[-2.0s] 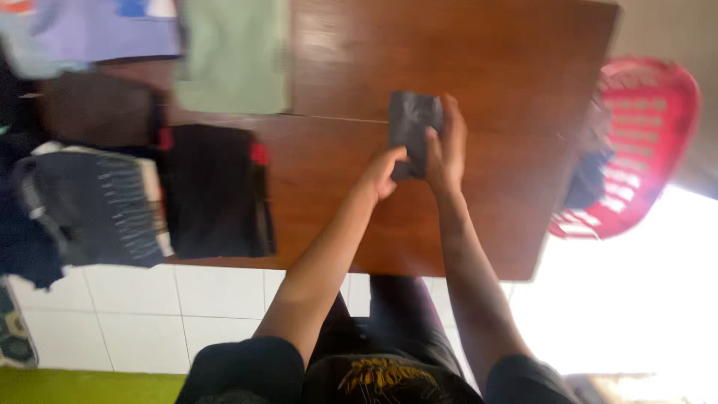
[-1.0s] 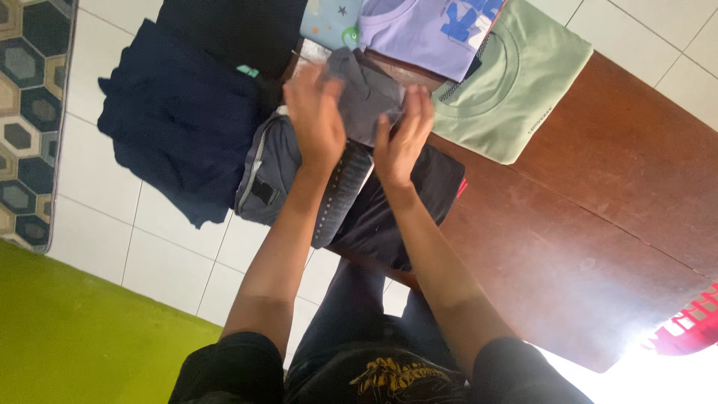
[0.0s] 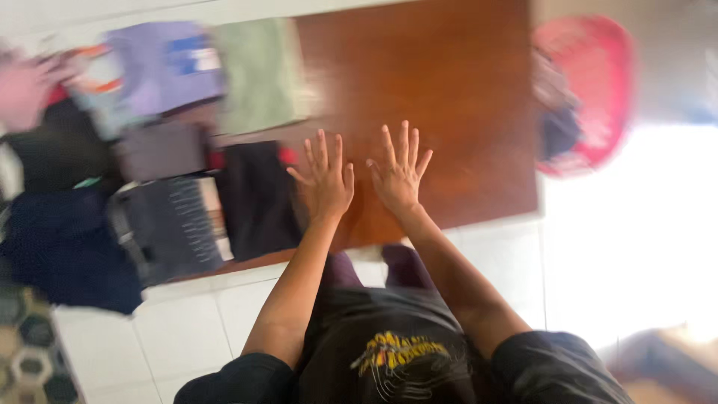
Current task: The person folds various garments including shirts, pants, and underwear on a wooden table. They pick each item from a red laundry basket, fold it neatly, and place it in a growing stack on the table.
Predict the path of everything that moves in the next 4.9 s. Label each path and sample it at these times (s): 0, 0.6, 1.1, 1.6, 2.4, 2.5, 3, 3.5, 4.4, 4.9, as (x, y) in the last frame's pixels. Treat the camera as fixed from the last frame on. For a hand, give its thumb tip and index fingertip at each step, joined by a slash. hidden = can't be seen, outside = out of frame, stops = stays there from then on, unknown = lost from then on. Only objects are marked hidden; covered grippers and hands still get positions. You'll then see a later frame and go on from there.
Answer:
cream patterned baby shirt: (550, 84) (550, 84) (550, 84) (516, 82) (646, 119) (641, 133) (638, 117) (563, 154) (622, 141) (635, 159)
left hand: (349, 167)/(336, 137) (557, 186)/(575, 151) (580, 135)/(582, 122) (550, 113)/(550, 104) (611, 99)/(612, 95) (634, 91)/(635, 88) (645, 127)/(639, 123) (514, 139)/(523, 137) (648, 164)/(656, 163) (618, 121)/(604, 114)
right hand: (368, 164)/(386, 128) (592, 182)/(625, 164) (575, 129)/(583, 120) (528, 100)/(530, 94) (673, 125)/(695, 93) (663, 138)/(670, 113) (632, 168)/(640, 157) (637, 137)/(626, 136) (585, 131)/(575, 116) (696, 161)/(666, 147)

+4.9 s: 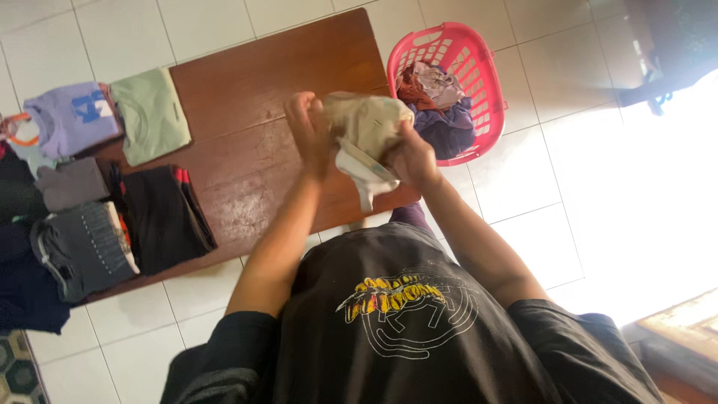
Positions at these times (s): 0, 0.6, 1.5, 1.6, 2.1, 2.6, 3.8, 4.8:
cream patterned baby shirt: (368, 137) (408, 105) (371, 156) (367, 136) (372, 137) (355, 132) (347, 115) (318, 124)
left hand: (320, 109)/(319, 108) (384, 120)/(373, 100) (373, 112)/(383, 108) (383, 131)/(390, 123) (351, 156)/(360, 105) (346, 136)/(345, 147) (295, 158)/(291, 157) (315, 177)/(307, 176)
right hand: (408, 124)/(382, 120) (392, 133)/(379, 127) (407, 132)/(408, 127) (389, 145)/(384, 135) (385, 162)/(375, 140) (453, 68)/(464, 55) (429, 82)/(426, 91) (366, 143)/(368, 138)

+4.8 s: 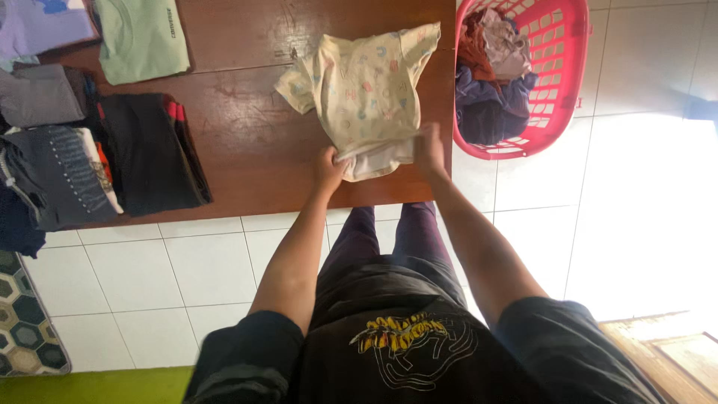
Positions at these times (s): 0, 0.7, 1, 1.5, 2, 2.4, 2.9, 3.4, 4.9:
cream patterned baby shirt: (365, 99) (371, 95) (383, 132) (356, 105) (344, 109) (356, 108) (351, 111) (347, 115) (335, 134)
left hand: (348, 159)/(339, 157) (255, 91)/(238, 68) (280, 118)/(282, 115) (256, 141)/(264, 143) (329, 183)/(327, 174) (296, 159)/(288, 138) (289, 137)/(292, 138) (291, 160)/(284, 148) (313, 138)/(311, 119)
right hand: (416, 137)/(420, 131) (476, 66)/(493, 37) (485, 108)/(477, 109) (461, 63)/(451, 48) (392, 145)/(389, 132) (389, 176)/(389, 170) (403, 129)/(410, 119) (399, 130)/(408, 115) (358, 130)/(365, 110)

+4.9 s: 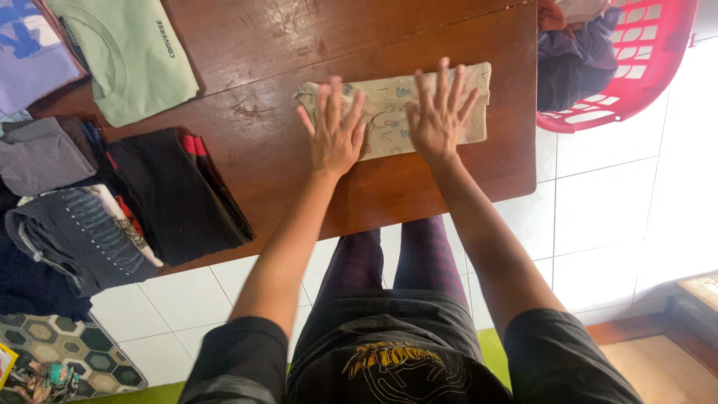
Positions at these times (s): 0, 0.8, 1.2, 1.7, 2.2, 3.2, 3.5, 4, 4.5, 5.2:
cream patterned baby shirt: (390, 114) (374, 131) (356, 140) (552, 161) stops
cream patterned baby shorts: (583, 9) (583, 9) (583, 9) (583, 9) (583, 9) outside outside (674, 151) (692, 131) (609, 133)
left hand: (358, 122)/(356, 96) (346, 135)/(366, 118) (346, 139)/(337, 119) (346, 126)/(337, 97) (566, 12)/outside outside/(549, 3) (626, 31)/(620, 11) (676, 194)/(641, 187) (571, 52)/(547, 62) (554, 55)/(556, 68)
right hand: (421, 103)/(431, 71) (396, 140)/(402, 128) (369, 127)/(379, 95) (359, 116)/(370, 83) (574, 0)/outside (607, 1)/outside outside (615, 122)/(612, 104) (600, 126)/(606, 102) (715, 90)/(713, 83)

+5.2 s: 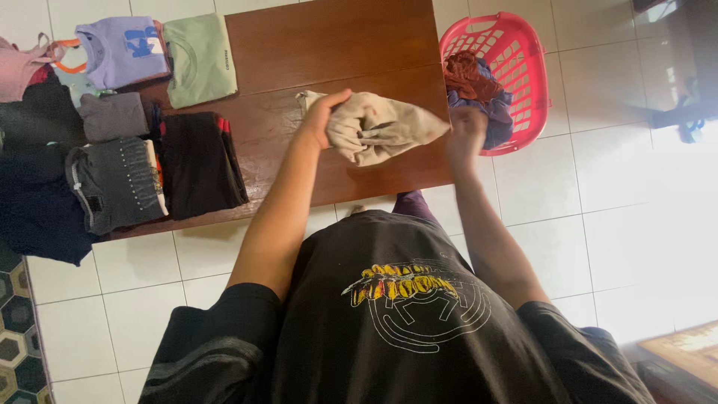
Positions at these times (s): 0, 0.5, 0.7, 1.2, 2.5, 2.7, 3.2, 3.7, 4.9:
cream patterned baby shirt: (311, 104) (311, 104) (311, 104) (311, 104) (311, 104) (311, 104) (311, 104) (311, 104) (301, 127)
cream patterned baby shorts: (381, 127) (383, 124) (377, 128) (373, 130) (373, 119) (387, 95) (365, 127) (338, 162) (345, 165)
left hand: (348, 94)/(357, 104) (408, 150)/(404, 154) (353, 92)/(357, 104) (375, 110)/(378, 111) (345, 102)/(342, 105) (356, 118)/(358, 108) (323, 102)/(324, 103) (316, 193)/(318, 194) (312, 176)/(308, 170)
right hand: (449, 117)/(447, 115) (373, 129)/(368, 110) (381, 132)/(376, 107) (404, 117)/(402, 106) (407, 95)/(405, 84) (424, 90)/(422, 82) (398, 99)/(398, 83) (379, 189)/(369, 185) (368, 167)/(375, 164)

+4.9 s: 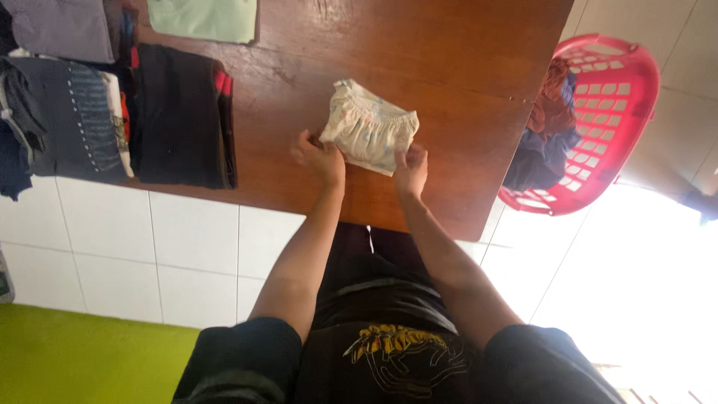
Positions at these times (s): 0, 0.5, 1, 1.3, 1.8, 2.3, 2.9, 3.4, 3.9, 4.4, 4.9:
cream patterned baby shirt: (350, 97) (364, 131) (242, 63) (190, 29) (123, 9) (136, 41) (136, 41) (136, 41) hidden hidden hidden
cream patterned baby shorts: (372, 135) (372, 139) (305, 94) hidden hidden hidden hidden hidden hidden hidden hidden
rust-orange garment: (554, 99) (554, 99) (554, 99) (554, 99) (554, 99) (554, 99) (554, 99) (554, 99) (554, 99) (569, 112) (621, 226)
left hand: (331, 137)/(330, 129) (355, 141)/(366, 136) (236, 92)/(244, 72) (144, 73)/(155, 51) (109, 37)/(82, 9) (146, 24)/outside (343, 206)/(340, 171) (480, 233)/(489, 215) (499, 171)/(501, 162) (484, 147)/(482, 146) (508, 199)/(513, 195)
right hand: (398, 150)/(407, 147) (386, 158)/(386, 136) (286, 105)/(308, 60) (234, 48)/(246, 12) (164, 31)/outside (164, 34)/outside (387, 215)/(424, 191) (500, 244)/(533, 231) (493, 164)/(503, 156) (499, 158)/(492, 155) (572, 192)/(568, 180)

